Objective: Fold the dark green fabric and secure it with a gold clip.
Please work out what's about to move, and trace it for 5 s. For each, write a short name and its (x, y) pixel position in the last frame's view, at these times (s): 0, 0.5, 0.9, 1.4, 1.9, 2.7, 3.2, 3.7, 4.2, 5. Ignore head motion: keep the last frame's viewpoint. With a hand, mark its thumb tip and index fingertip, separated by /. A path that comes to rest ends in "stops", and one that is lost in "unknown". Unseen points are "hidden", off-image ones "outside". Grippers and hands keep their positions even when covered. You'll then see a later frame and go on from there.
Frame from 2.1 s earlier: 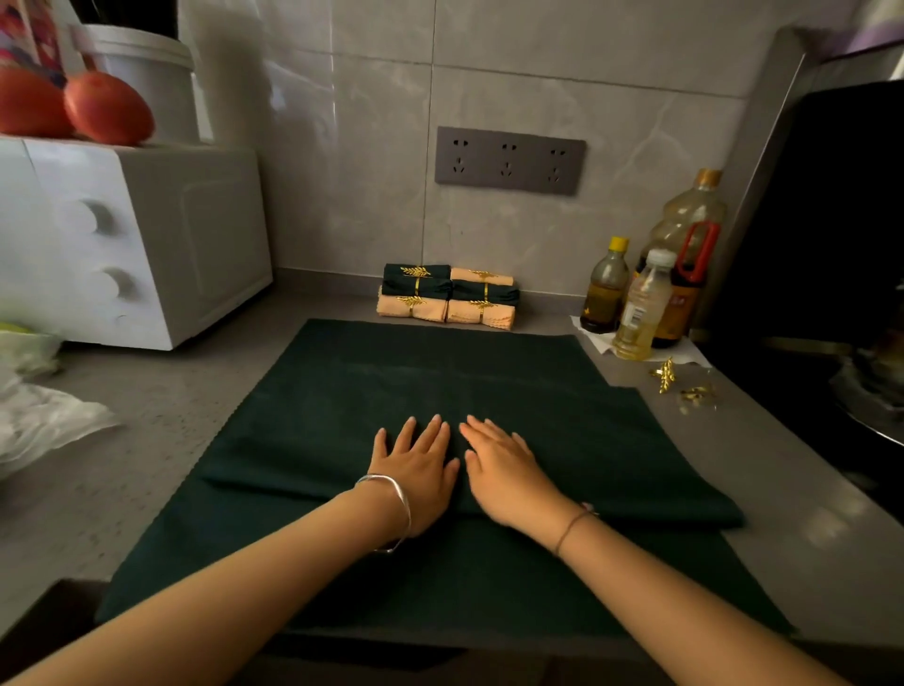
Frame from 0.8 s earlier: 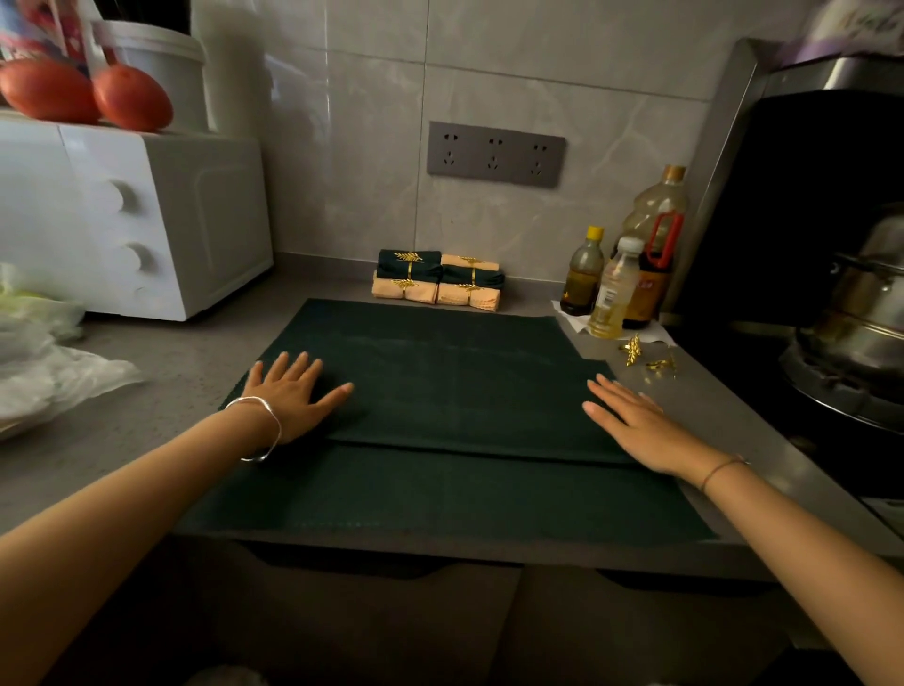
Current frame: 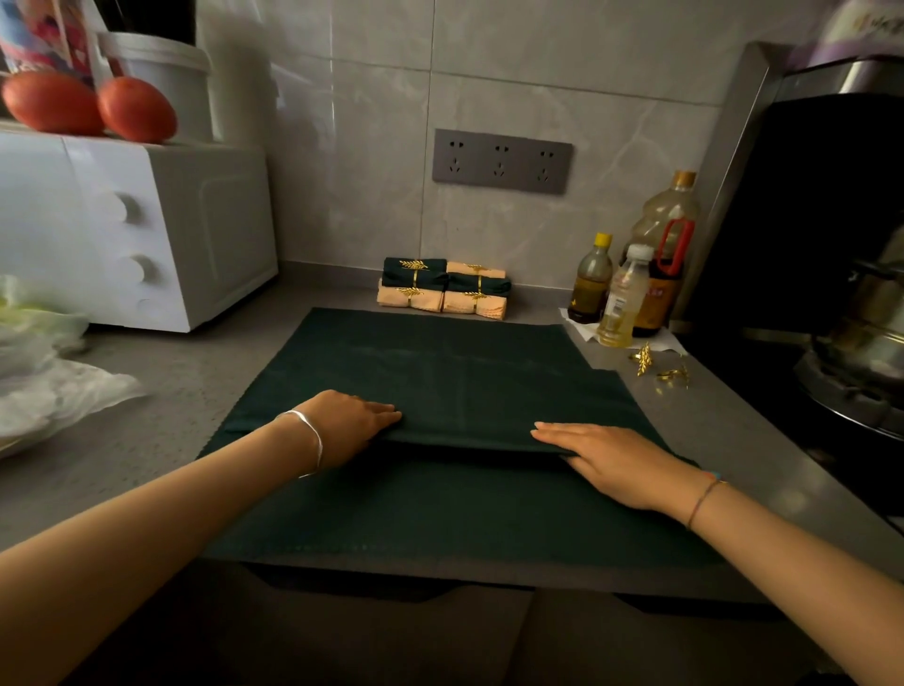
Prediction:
dark green cloth napkin: (459, 407) (467, 432) (473, 414) (474, 406) (482, 411) (481, 409) (483, 408) (467, 408) (457, 408) (460, 399)
left hand: (373, 440)/(409, 404) (385, 429)/(387, 430) (391, 380)/(379, 385) (394, 373)/(382, 368) (480, 405)/(470, 374) (473, 401)/(467, 372) (472, 402)/(462, 369) (447, 400)/(432, 367) (337, 380)/(309, 356) (452, 383)/(442, 377)
right hand: (559, 453)/(524, 421) (589, 437)/(574, 439) (559, 393)/(559, 397) (549, 388)/(551, 390) (547, 389)/(552, 386) (555, 399)/(563, 375) (550, 378)/(555, 356) (488, 394)/(494, 371) (487, 394)/(493, 371) (442, 428)/(430, 416)

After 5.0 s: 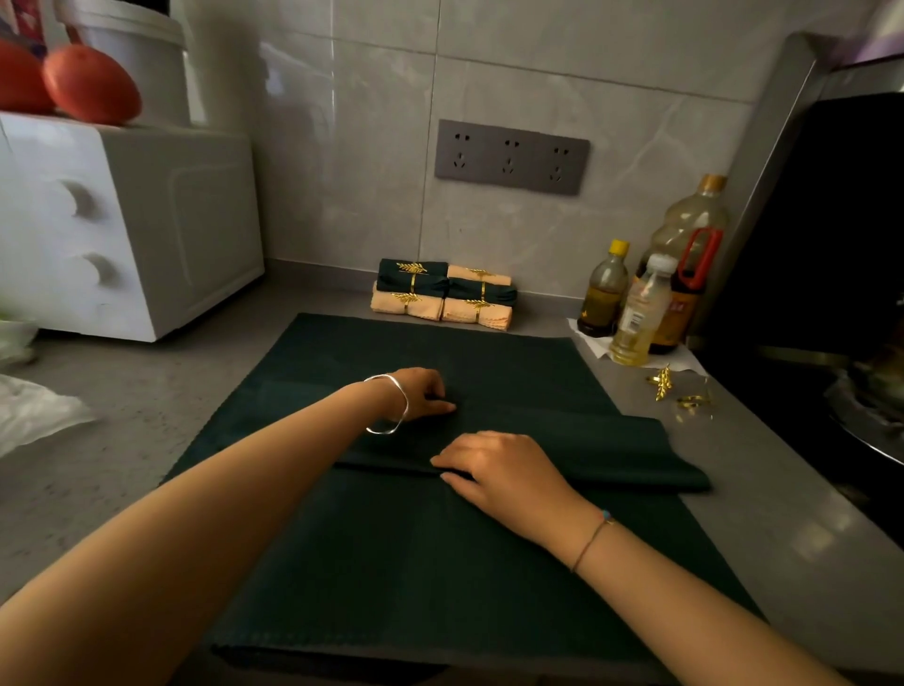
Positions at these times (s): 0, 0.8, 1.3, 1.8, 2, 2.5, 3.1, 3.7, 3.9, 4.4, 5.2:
dark green cloth napkin: (459, 429) (489, 453) (496, 483) (496, 364) (500, 351) (499, 384) (519, 402) (521, 415) (521, 417) (526, 411) (546, 455)
left hand: (450, 408)/(440, 399) (455, 450)/(447, 403) (508, 467)/(538, 454) (442, 363)/(459, 395) (450, 358)/(453, 417) (463, 397)/(458, 410) (480, 419)/(472, 437) (487, 432)/(474, 457) (488, 432)/(475, 456) (521, 467)/(522, 416) (489, 496)/(531, 445)
right hand: (438, 468)/(424, 452) (548, 496)/(523, 462) (543, 599)/(506, 559) (541, 324)/(532, 301) (538, 311)/(531, 298) (511, 350)/(515, 357) (554, 410)/(544, 417) (558, 430)/(569, 440) (561, 434)/(576, 436) (535, 481)/(525, 423) (594, 529)/(559, 467)

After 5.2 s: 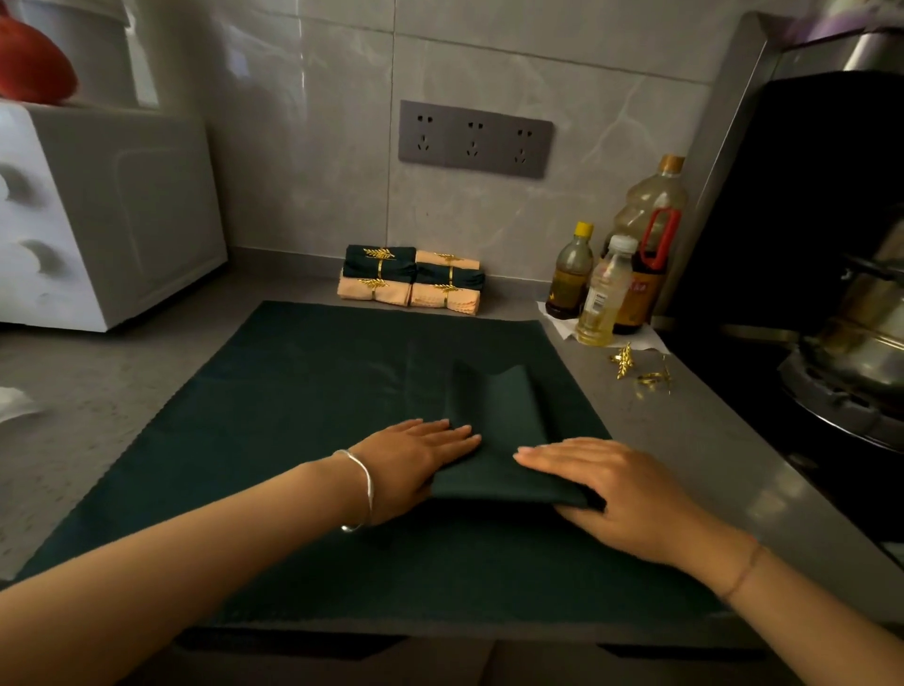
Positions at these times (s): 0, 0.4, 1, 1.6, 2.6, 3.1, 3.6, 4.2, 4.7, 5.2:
dark green cloth napkin: (500, 431) (500, 441) (499, 400) (497, 405) (500, 412) (497, 401) (504, 445) (505, 419) (510, 420) (503, 422)
left hand: (446, 474)/(488, 423) (456, 482)/(479, 425) (457, 413)/(446, 431) (476, 370)/(476, 373) (492, 416)/(502, 388) (470, 428)/(480, 394) (470, 479)/(511, 445) (460, 411)/(452, 424) (493, 392)/(492, 394) (489, 401)/(490, 399)
right hand: (544, 501)/(511, 442) (552, 504)/(528, 456) (531, 417)/(543, 434) (525, 412)/(542, 400) (511, 425)/(505, 385) (535, 432)/(510, 391) (563, 487)/(527, 445) (545, 429)/(554, 425) (538, 421)/(553, 417) (519, 438)/(508, 389)

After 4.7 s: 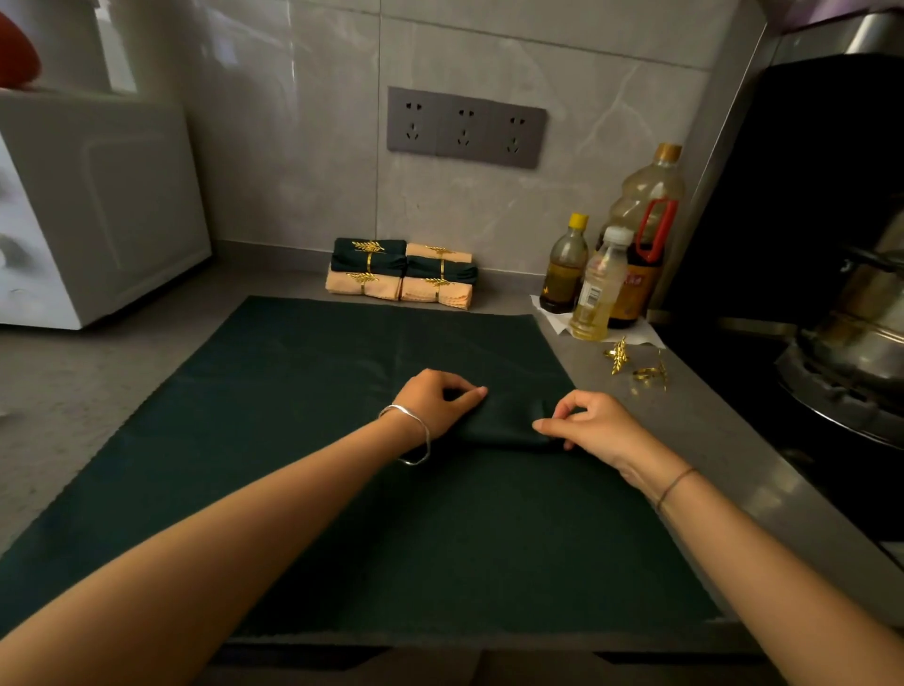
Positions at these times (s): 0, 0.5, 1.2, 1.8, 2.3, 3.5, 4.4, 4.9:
dark green cloth napkin: (501, 419) (494, 421) (503, 435) (491, 456) (492, 435) (524, 426) (522, 378) (464, 349)
gold leaf napkin clip: (648, 375) (648, 375) (648, 375) (648, 375) (648, 375) (648, 375) (648, 368) (540, 352)
left hand: (483, 390)/(483, 392) (480, 399)/(481, 396) (471, 444)/(509, 409) (444, 468)/(456, 442) (441, 426)/(449, 417) (515, 435)/(528, 403) (537, 385)/(535, 358) (480, 360)/(476, 330)
right hand: (530, 420)/(546, 415) (510, 437)/(499, 387) (519, 457)/(499, 409) (537, 480)/(528, 456) (535, 435)/(535, 428) (533, 435)/(524, 418) (633, 376)/(653, 362) (529, 364)/(532, 338)

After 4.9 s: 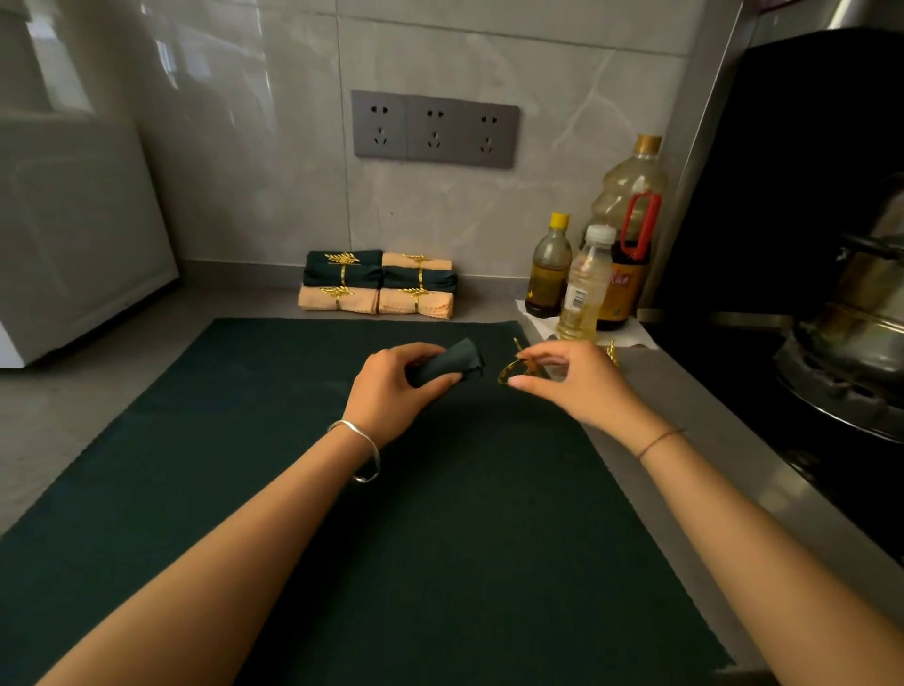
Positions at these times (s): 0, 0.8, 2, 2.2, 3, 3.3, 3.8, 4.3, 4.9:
dark green cloth napkin: (438, 366) (441, 387) (460, 386) (462, 389) (465, 407) (466, 405) (455, 371) (409, 228) (415, 246)
gold leaf napkin clip: (520, 365) (466, 371) (443, 378) (446, 379) (467, 397) (469, 396) (451, 358) (406, 216) (413, 236)
left hand: (455, 377)/(450, 344) (455, 401)/(458, 374) (456, 407)/(451, 365) (457, 411)/(454, 368) (442, 428)/(437, 393) (443, 427)/(438, 391) (403, 367)/(421, 367) (369, 247)/(381, 230) (381, 259)/(377, 232)
right hand: (509, 378)/(512, 349) (472, 394)/(471, 355) (505, 399)/(500, 368) (510, 403)/(504, 373) (461, 425)/(456, 388) (461, 425)/(459, 383) (504, 395)/(505, 366) (438, 251)/(434, 222) (439, 275)/(440, 250)

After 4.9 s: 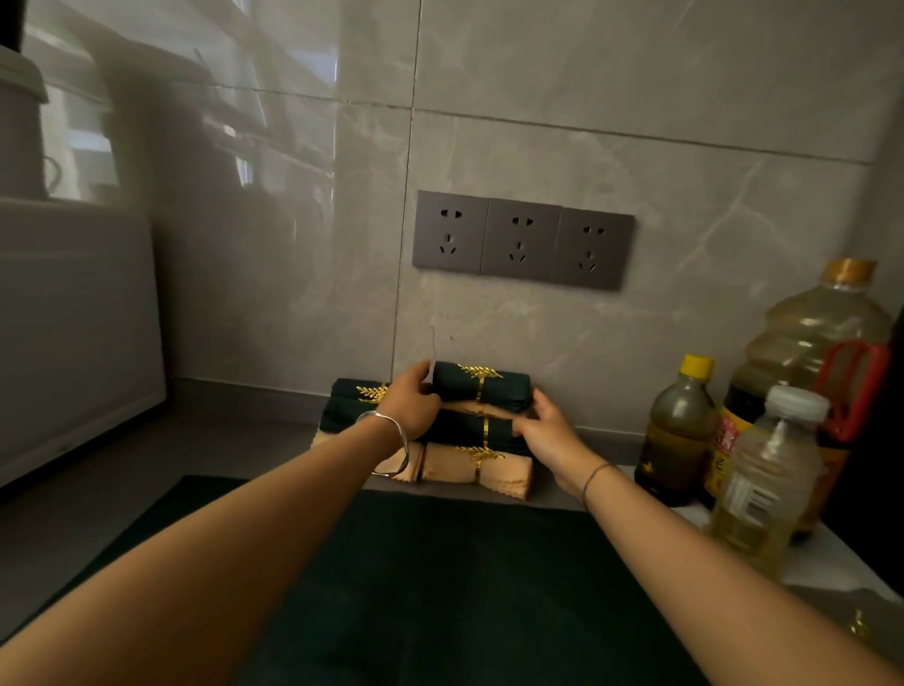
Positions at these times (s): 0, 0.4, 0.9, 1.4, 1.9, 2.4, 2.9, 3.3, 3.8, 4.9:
dark green cloth napkin: (482, 386) (481, 403) (481, 395) (483, 400) stops
dark green cloth napkin: (424, 587) (424, 587) (424, 587) (424, 587) (424, 587) (424, 587) (424, 587) hidden hidden outside
gold leaf napkin clip: (480, 373) (478, 408) (479, 397) stops
left hand: (432, 401)/(431, 361) (433, 414)/(431, 371) (437, 408)/(425, 370) (445, 396)/(427, 384) (454, 596)/(412, 512) unknown
right hand: (512, 427)/(513, 389) (512, 423)/(524, 384) (512, 396)/(526, 384) (518, 387)/(530, 421) (528, 563)/(536, 552) unknown

